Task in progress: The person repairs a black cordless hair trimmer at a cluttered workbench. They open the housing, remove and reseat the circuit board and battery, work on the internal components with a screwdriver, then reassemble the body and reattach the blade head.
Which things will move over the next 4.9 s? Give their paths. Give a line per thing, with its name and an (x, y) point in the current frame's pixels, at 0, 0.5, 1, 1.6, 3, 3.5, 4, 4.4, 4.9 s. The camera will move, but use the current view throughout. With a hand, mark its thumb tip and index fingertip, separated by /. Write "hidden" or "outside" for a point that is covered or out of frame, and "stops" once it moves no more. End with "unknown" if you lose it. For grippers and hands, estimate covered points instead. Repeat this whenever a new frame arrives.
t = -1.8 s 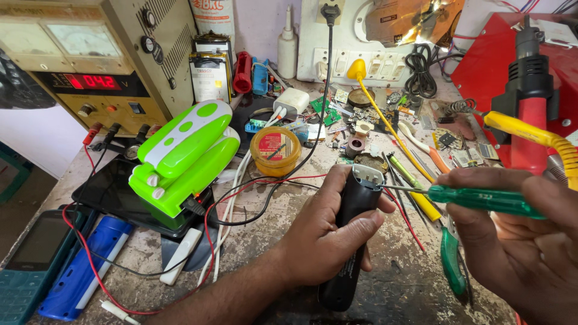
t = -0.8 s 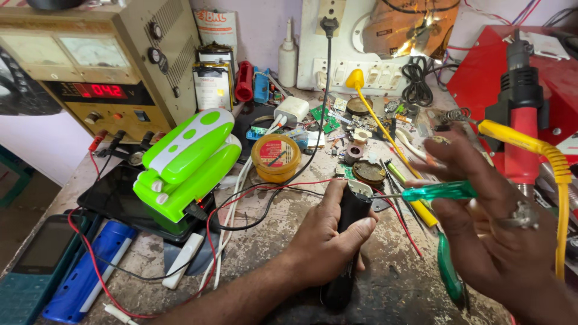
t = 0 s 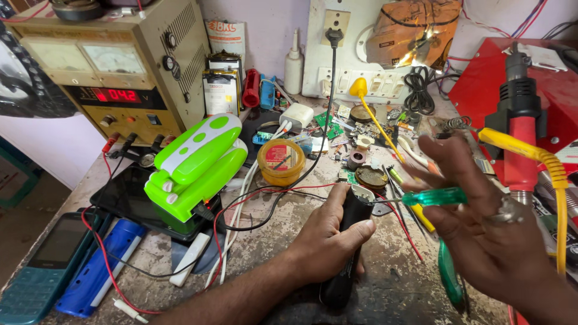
black cordless hair trimmer: (348, 244) (348, 245) (347, 244) (347, 244) (314, 200) (325, 199) (349, 205) (349, 208) (350, 209)
green-handled screwdriver: (421, 198) (419, 200) (416, 198) (417, 200) (413, 168) (355, 218) (434, 206) (416, 209) (413, 212)
left hand: (374, 225)/(363, 204) (375, 225)/(362, 209) (371, 223)/(361, 207) (374, 224)/(363, 206) (338, 173)/(330, 159) (347, 187)/(350, 148) (372, 221)/(378, 178) stops
right hand: (426, 218)/(435, 161) (420, 216)/(440, 159) (409, 212)/(428, 151) (421, 217)/(434, 160) (398, 180)/(392, 171) (356, 225)/(350, 208) (394, 209)/(393, 206) (384, 207)/(382, 201) (382, 208)/(382, 200)

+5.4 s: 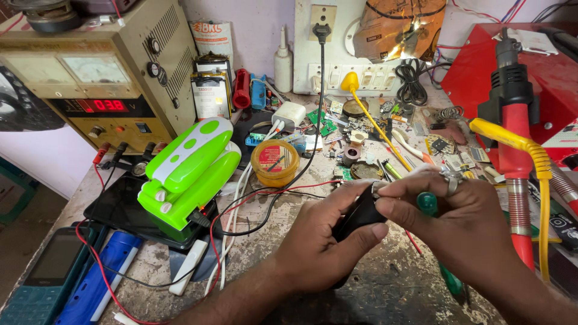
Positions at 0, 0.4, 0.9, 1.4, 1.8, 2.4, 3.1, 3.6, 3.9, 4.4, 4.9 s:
black cordless hair trimmer: (356, 223) (357, 221) (344, 250) (319, 272) (319, 271) (316, 273) stops
green-handled screwdriver: (427, 200) (428, 202) (431, 159) (404, 213) (399, 216) (391, 225) (394, 233) (388, 238) (392, 231) (387, 240) (390, 238)
left hand: (382, 232)/(381, 191) (386, 234)/(383, 186) (371, 236)/(380, 218) (353, 265)/(363, 265) (353, 265)/(359, 270) (353, 272)/(356, 276) (356, 278)/(351, 281) stops
right hand: (387, 210)/(391, 202) (388, 211)/(390, 204) (425, 184)/(413, 163) (405, 225)/(423, 167) (402, 231)/(413, 178) (394, 238)/(394, 189) (399, 249)/(390, 188) (392, 258)/(387, 198) (400, 250)/(383, 186) (391, 257)/(380, 203) (394, 254)/(380, 200)

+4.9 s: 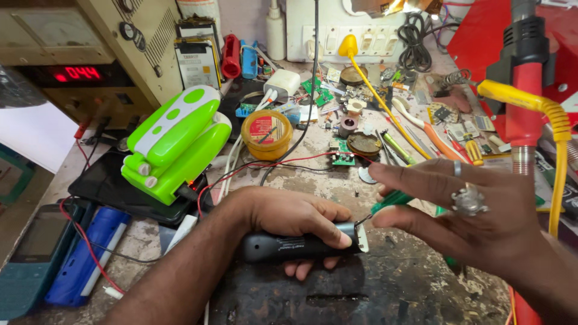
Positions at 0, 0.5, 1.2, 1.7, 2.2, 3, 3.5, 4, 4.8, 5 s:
black cordless hair trimmer: (304, 245) (303, 244) (300, 247) (295, 248) (296, 247) (320, 228) (328, 172) (331, 166) (335, 145) (336, 144)
green-handled screwdriver: (383, 204) (377, 201) (373, 205) (366, 211) (365, 210) (438, 140) (390, 144) (376, 134) stops
left hand: (345, 245)/(341, 249) (345, 244)/(341, 247) (338, 247)/(337, 248) (335, 243)/(347, 241) (336, 244)/(343, 243) (344, 218)/(360, 200) (341, 196)/(348, 151) (342, 182)/(323, 128) (296, 123)/(310, 116) (290, 120)/(309, 117)
right hand: (387, 221)/(373, 164) (382, 218)/(375, 169) (383, 217)/(375, 167) (369, 224)/(362, 200) (370, 227)/(371, 192) (422, 159)/(480, 80) (395, 163)/(391, 132) (347, 217)/(349, 150) (373, 193)/(376, 150) (377, 192)/(380, 151)

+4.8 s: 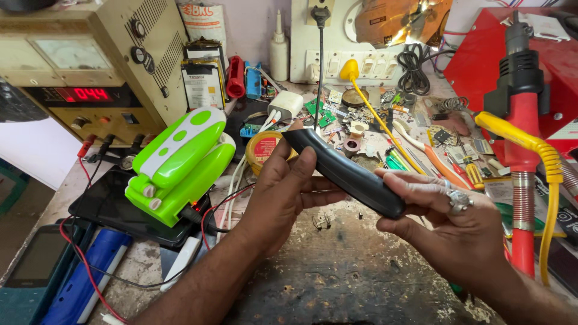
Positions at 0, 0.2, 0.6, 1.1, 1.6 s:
left hand: (308, 150)/(320, 142) (302, 147)/(319, 143) (348, 183)/(329, 133) (334, 171)/(341, 152) (368, 227)/(341, 152)
right hand: (385, 221)/(388, 178) (389, 220)/(392, 178) (385, 225)/(374, 194) (367, 240)/(365, 185) (370, 230)/(373, 184)

